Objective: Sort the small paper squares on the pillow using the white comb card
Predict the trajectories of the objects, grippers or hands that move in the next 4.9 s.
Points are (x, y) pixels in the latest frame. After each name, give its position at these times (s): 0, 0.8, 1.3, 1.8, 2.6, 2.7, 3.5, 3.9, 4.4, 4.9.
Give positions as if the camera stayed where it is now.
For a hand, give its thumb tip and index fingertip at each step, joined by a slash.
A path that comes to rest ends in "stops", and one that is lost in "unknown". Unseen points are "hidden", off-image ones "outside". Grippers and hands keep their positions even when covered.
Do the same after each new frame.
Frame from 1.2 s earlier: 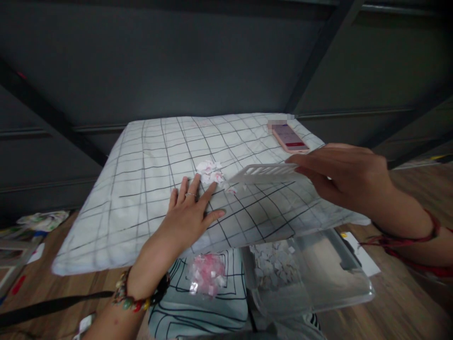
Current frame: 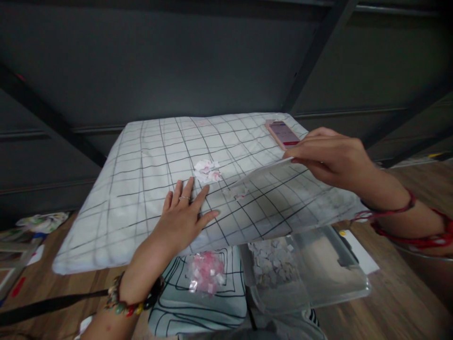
white comb card: (265, 175) (327, 214) (279, 173) (255, 174) (256, 172) (255, 174) (255, 179) (259, 185) (258, 192) (255, 197)
left hand: (216, 211)/(206, 187) (230, 225)/(218, 195) (214, 212)/(197, 184) (206, 216)/(189, 191) (219, 217)/(207, 189) (219, 218)/(208, 190) (221, 220)/(215, 195) (222, 219)/(213, 196) (221, 218)/(211, 193) (206, 222)/(194, 194)
right hand: (290, 159)/(278, 164) (353, 196)/(331, 203) (318, 165)/(303, 162) (283, 160)/(271, 161) (289, 159)/(274, 162) (291, 159)/(275, 163) (291, 166)/(275, 169) (299, 169)/(281, 173) (302, 176)/(282, 182) (300, 182)/(283, 184)

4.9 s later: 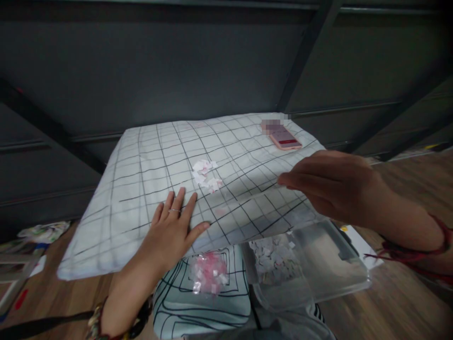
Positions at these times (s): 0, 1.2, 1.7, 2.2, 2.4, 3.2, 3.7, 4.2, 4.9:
white comb card: (252, 195) (250, 201) (226, 251) (250, 186) (255, 170) (259, 173) (262, 179) (259, 177) (264, 185)
left hand: (207, 223)/(193, 196) (203, 235)/(186, 200) (192, 256)/(177, 208) (206, 233)/(188, 196) (217, 213)/(197, 184) (217, 213)/(199, 188) (219, 214)/(206, 188) unknown
right hand: (294, 178)/(277, 180) (291, 191)/(277, 192) (288, 256)/(252, 262) unknown

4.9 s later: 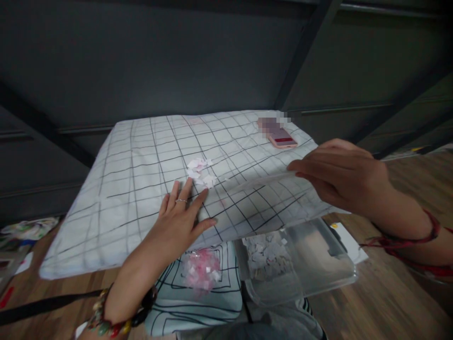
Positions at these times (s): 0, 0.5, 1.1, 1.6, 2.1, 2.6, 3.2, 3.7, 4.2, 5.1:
white comb card: (258, 183) (252, 182) (250, 178) (248, 175) (241, 164) (231, 165) (221, 171) (230, 181) (303, 204) (304, 201)
left hand: (212, 219)/(204, 193) (210, 219)/(203, 192) (197, 235)/(184, 201) (201, 217)/(184, 190) (203, 213)/(189, 189) (201, 214)/(184, 189) (200, 214)/(184, 190) (206, 215)/(185, 186) (241, 221)/(223, 185) (233, 216)/(212, 186)

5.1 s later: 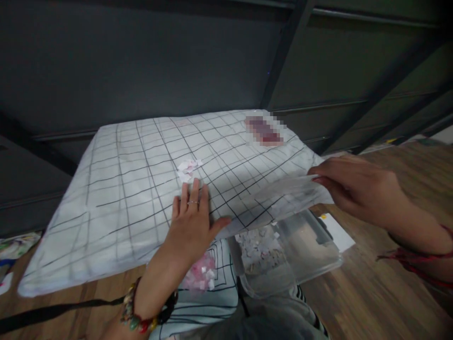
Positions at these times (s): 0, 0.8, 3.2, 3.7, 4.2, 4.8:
white comb card: (289, 195) (223, 155) (255, 212) (211, 154) (225, 164) (243, 172)
left hand: (225, 215)/(203, 187) (195, 201)/(171, 183) (186, 225)/(163, 198) (198, 207)/(175, 186) (197, 208)/(174, 187) (199, 211)/(177, 190)
right hand: (316, 179)/(308, 178) (246, 141)/(235, 144) (282, 191)/(268, 193) (232, 141)/(224, 146) (252, 147)/(241, 154) (284, 155)/(265, 159)

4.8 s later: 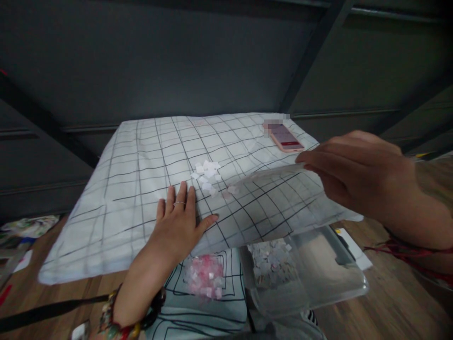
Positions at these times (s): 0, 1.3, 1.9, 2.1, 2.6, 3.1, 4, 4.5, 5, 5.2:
white comb card: (268, 178) (256, 172) (249, 170) (259, 180) (265, 168) (256, 189) (257, 219) (245, 255) (231, 248) (241, 175)
right hand: (318, 165)/(295, 167) (298, 160)/(278, 163) (287, 158)/(273, 163) (301, 163)/(281, 166) (302, 158)/(286, 158) (301, 174)/(280, 178) (308, 209)/(292, 211) (315, 262)/(281, 265) (292, 245)/(266, 247) (277, 167)/(266, 168)

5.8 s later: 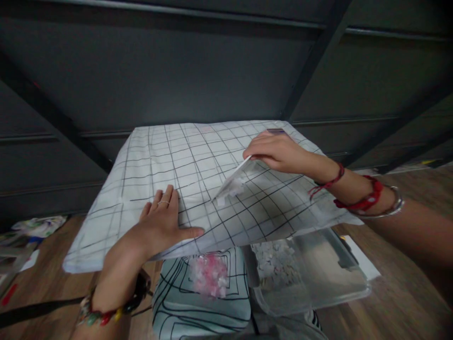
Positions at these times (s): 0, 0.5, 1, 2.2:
white comb card: (232, 178) (265, 194) (302, 204) (319, 156)
pile of small paper squares: (231, 190) (262, 207) (276, 220) hidden
left hand: (200, 229)/(173, 190) (205, 234)/(182, 192) (246, 236)/(227, 189) (217, 209)/(200, 184)
right hand: (250, 155)/(242, 161) (284, 166)/(274, 175) (330, 186)/(314, 191) (349, 146)/(345, 131)

